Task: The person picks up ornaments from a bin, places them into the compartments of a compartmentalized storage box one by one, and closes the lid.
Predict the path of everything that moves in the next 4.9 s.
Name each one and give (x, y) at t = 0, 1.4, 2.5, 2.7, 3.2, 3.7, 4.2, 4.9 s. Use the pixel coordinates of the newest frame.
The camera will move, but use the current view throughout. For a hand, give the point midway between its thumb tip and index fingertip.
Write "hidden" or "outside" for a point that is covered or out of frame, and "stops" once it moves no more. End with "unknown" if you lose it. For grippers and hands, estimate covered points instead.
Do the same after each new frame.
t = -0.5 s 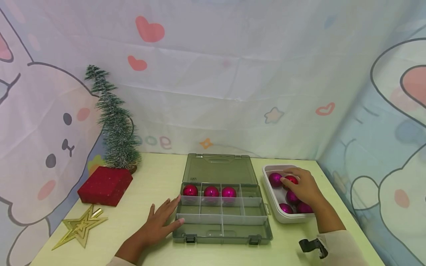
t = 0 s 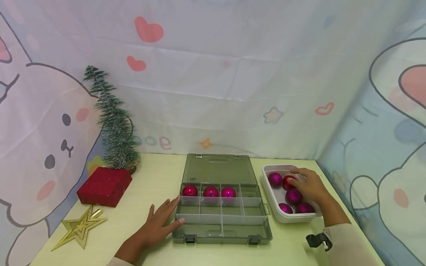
shiny red ball ornament: (289, 182) (289, 182) (290, 179) (289, 178) (291, 176) (291, 175) (282, 174) (269, 173)
right hand: (283, 173) (283, 177) (285, 175) (284, 173) (285, 169) (280, 171) (275, 170) (262, 170)

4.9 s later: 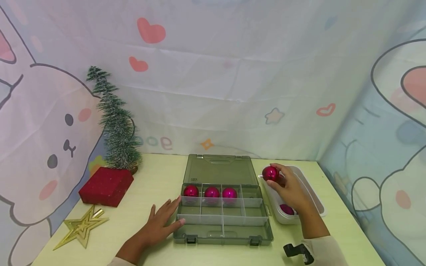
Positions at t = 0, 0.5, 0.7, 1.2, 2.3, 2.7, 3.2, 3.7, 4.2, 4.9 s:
shiny red ball ornament: (270, 174) (260, 180) (257, 182) (255, 185) (252, 190) (252, 190) (251, 192) stops
right hand: (264, 171) (257, 176) (254, 179) (252, 182) (249, 185) (249, 185) (248, 186) (248, 186) (257, 180) (273, 177)

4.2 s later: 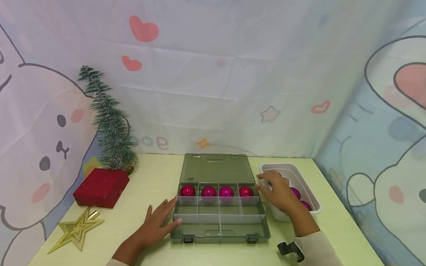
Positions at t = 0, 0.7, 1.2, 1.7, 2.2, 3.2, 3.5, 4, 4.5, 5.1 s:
purple ball ornament: (275, 177) (275, 177) (274, 178) (274, 178) (274, 178) (274, 180) (275, 179) (279, 173) (280, 170) (262, 170)
right hand: (253, 179) (269, 175) (272, 174) (271, 174) (270, 174) (270, 176) (271, 173) (274, 167) (274, 165) (257, 167)

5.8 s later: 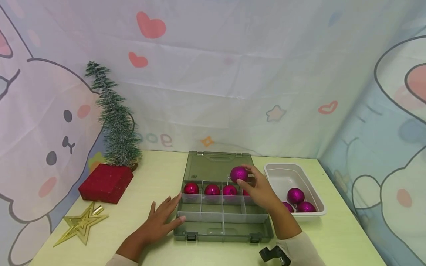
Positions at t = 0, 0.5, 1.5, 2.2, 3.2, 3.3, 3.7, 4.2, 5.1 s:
purple ball ornament: (239, 174) (220, 180) (195, 191) (192, 199) (190, 205) stops
right hand: (236, 171) (218, 177) (197, 187) (193, 193) (192, 198) (192, 198) (193, 197) (206, 189) (238, 185)

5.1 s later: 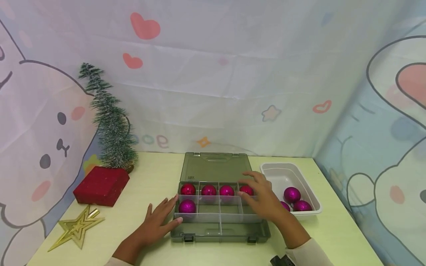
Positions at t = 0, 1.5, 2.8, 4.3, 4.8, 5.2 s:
purple ball ornament: (292, 195) (292, 195) (291, 194) (290, 182) (286, 179) (278, 180)
right hand: (235, 185) (286, 184) (285, 188) (286, 178) (283, 175) (275, 176)

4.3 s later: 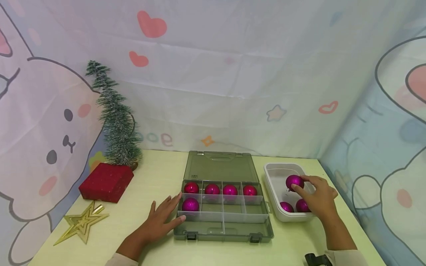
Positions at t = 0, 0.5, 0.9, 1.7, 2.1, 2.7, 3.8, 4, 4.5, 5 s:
purple ball ornament: (294, 183) (291, 180) (283, 180) (265, 183) (255, 186) (237, 189) (216, 197) (215, 198) (214, 202) (213, 202)
right hand: (290, 178) (287, 176) (279, 176) (262, 182) (252, 182) (235, 185) (216, 194) (216, 195) (214, 198) (213, 198)

